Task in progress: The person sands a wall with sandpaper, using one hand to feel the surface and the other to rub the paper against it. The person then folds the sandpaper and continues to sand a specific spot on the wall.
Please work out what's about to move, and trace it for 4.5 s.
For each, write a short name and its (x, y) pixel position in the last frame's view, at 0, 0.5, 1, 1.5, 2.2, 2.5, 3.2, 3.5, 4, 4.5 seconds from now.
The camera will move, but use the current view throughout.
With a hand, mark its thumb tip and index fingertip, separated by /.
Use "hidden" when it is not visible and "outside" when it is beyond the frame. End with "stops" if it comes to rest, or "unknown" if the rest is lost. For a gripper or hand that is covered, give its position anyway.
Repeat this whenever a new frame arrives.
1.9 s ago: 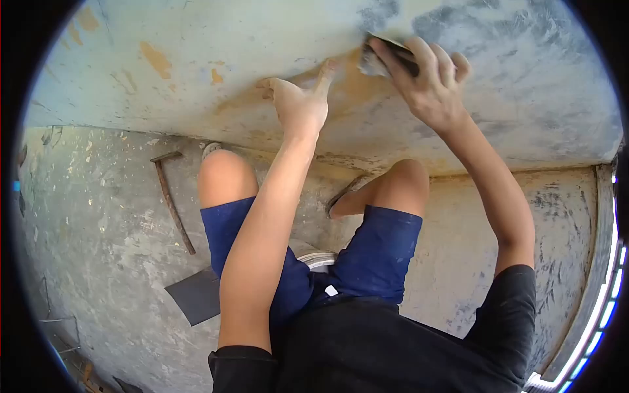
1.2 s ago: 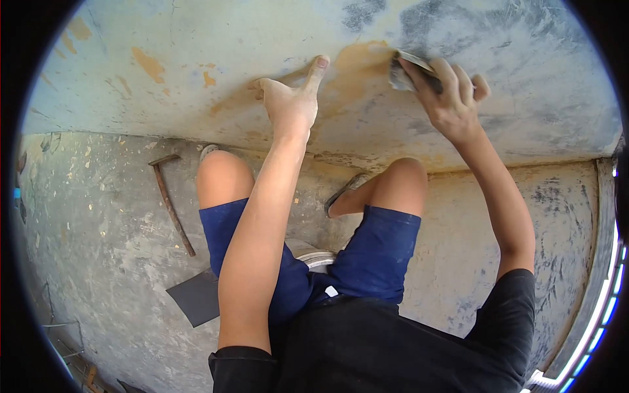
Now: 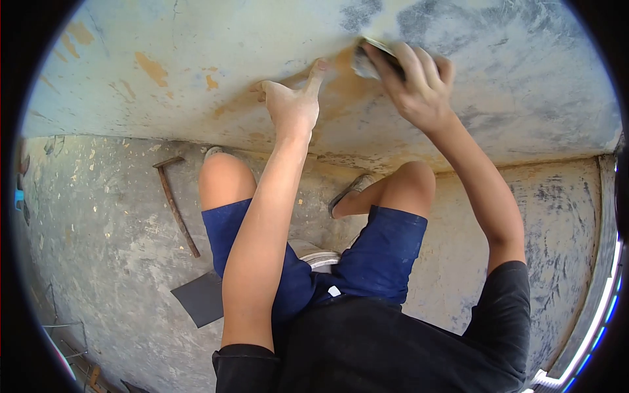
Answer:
folded sandpaper: (375, 57) (365, 52) (351, 44) (349, 45) (404, 68) (366, 53) (367, 49) (402, 73) (406, 71) (383, 56)
left hand: (325, 61)/(276, 76) (326, 62)/(265, 80) (329, 62)/(279, 75) (326, 61)/(281, 72) (325, 62)/(283, 76) (323, 62)/(280, 73) (322, 63)/(282, 71) (324, 62)/(288, 70) stops
right hand: (386, 70)/(369, 46) (380, 63)/(359, 38) (371, 54)/(348, 28) (369, 54)/(348, 32) (413, 77)/(400, 53) (385, 67)/(366, 42) (384, 59)/(370, 39) (411, 83)/(398, 60) (412, 88)/(418, 69) (391, 59)/(395, 47)

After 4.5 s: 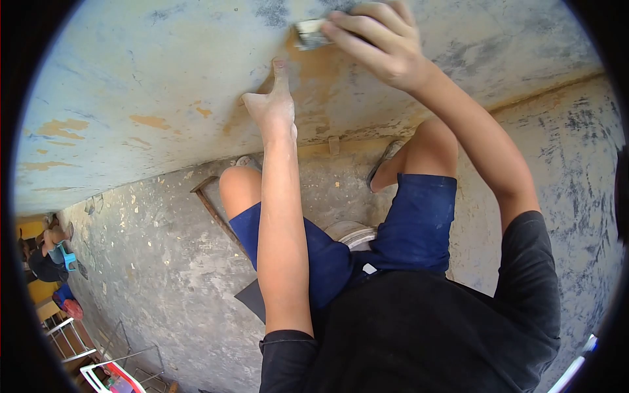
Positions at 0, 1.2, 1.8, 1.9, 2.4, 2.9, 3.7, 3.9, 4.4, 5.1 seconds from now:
folded sandpaper: (316, 33) (346, 46) (290, 34) (298, 38) (343, 35) (313, 40) (285, 42) (272, 48) (296, 48) (244, 58)
left hand: (276, 58)/(267, 73) (283, 62)/(260, 86) (282, 60)/(258, 86) (281, 57)/(260, 82) (280, 62)/(262, 85) (282, 66)/(257, 88) (283, 65)/(257, 84) (281, 57)/(260, 80) (281, 63)/(262, 80) (285, 63)/(256, 78)
right hand: (329, 30)/(319, 21) (359, 55)/(352, 39) (320, 42)/(310, 25) (319, 48)/(308, 33) (358, 40)/(348, 26) (331, 45)/(318, 31) (313, 47)/(303, 31) (297, 56)/(279, 43) (314, 54)/(308, 44) (280, 59)/(266, 51)

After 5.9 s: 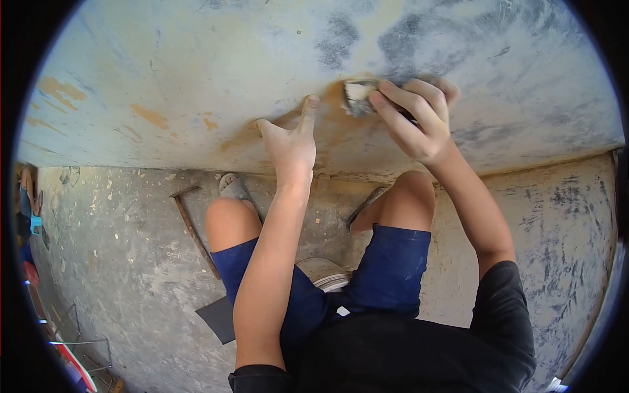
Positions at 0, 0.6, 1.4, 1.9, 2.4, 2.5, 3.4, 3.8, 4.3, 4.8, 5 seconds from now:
folded sandpaper: (363, 97) (298, 89) (360, 98) (348, 98) (342, 94) (286, 100) (337, 98) (372, 100) (364, 100) (356, 103) (262, 102)
left hand: (310, 101)/(269, 108) (336, 111)/(265, 105) (335, 111)/(268, 113) (333, 113)/(268, 113) (327, 112)/(272, 109) (327, 109)/(301, 99) (331, 112)/(270, 113) (340, 110)/(270, 110) (340, 110)/(268, 116) (336, 112)/(267, 113) (336, 108)/(296, 94)
right hand: (376, 105)/(380, 101) (326, 103)/(335, 103) (374, 105)/(380, 105) (368, 108)/(371, 105) (360, 104)/(369, 106) (310, 110)/(309, 108) (356, 107)/(367, 110) (380, 106)/(386, 104) (383, 100)/(388, 109) (368, 110)/(371, 110) (297, 110)/(293, 108)

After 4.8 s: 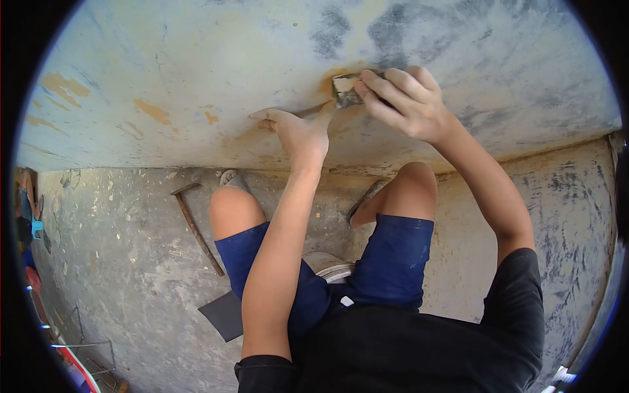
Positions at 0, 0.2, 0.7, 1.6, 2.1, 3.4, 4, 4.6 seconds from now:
folded sandpaper: (350, 90) (261, 91) (272, 84) (369, 99) (365, 102) (277, 95) (277, 91) (348, 99)
left hand: (333, 102)/(266, 107) (332, 98)/(293, 87) (332, 99)/(281, 90) (340, 103)/(278, 102) (323, 104)/(279, 100) (319, 94)/(311, 92) (334, 104)/(294, 95) (329, 104)/(277, 105)
right hand: (362, 97)/(364, 96) (294, 99)/(290, 96) (302, 98)/(300, 94) (385, 103)/(386, 106) (376, 102)/(377, 105) (306, 109)/(305, 107) (317, 106)/(314, 103) (371, 109)/(370, 106)

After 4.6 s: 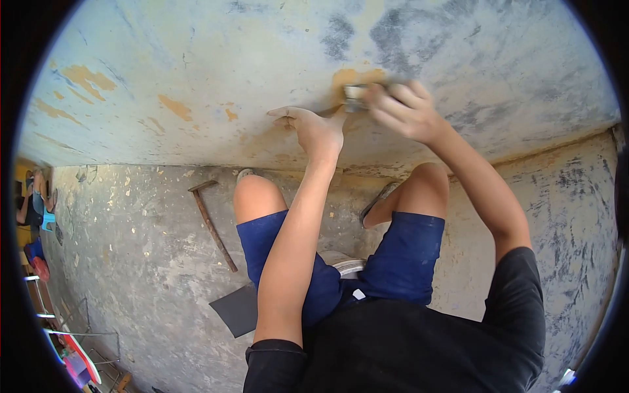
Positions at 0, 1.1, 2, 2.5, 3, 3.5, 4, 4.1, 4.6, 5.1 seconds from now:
folded sandpaper: (358, 97) (355, 95) (288, 90) (319, 89) (348, 90) (377, 93) (397, 92) (357, 82) (386, 87) (407, 89)
left hand: (342, 104)/(293, 105) (346, 106)/(293, 107) (350, 110)/(296, 102) (339, 103)/(297, 99) (348, 105)/(295, 100) (349, 103)/(300, 103) (358, 104)/(272, 115) (345, 102)/(274, 108) (331, 105)/(288, 109) (353, 104)/(286, 108)
right hand: (379, 106)/(378, 103) (378, 107)/(371, 97) (319, 102)/(315, 94) (340, 101)/(338, 93) (365, 104)/(364, 96) (395, 105)/(394, 97) (411, 104)/(411, 94) (376, 97)/(375, 90) (402, 99)/(400, 89) (413, 97)/(413, 88)

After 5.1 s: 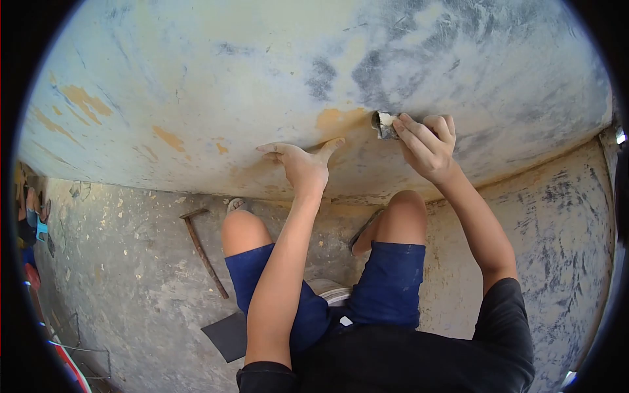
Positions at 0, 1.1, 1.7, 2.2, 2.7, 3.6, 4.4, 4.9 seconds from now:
folded sandpaper: (388, 125) (381, 132) (388, 139) (374, 138) (376, 138) (295, 131) (365, 132) (372, 133)
left hand: (338, 140)/(274, 142) (320, 147)/(260, 151) (276, 124)/(247, 141) (276, 123)/(251, 138) (277, 123)/(249, 138) (277, 121)/(255, 132) (279, 124)/(253, 140) (276, 123)/(257, 139)
right hand: (395, 133)/(394, 125) (397, 146)/(396, 139) (399, 143)/(398, 140) (385, 145)/(383, 139) (385, 146)/(383, 139) (318, 141)/(309, 128) (380, 141)/(378, 132) (385, 141)/(383, 132)

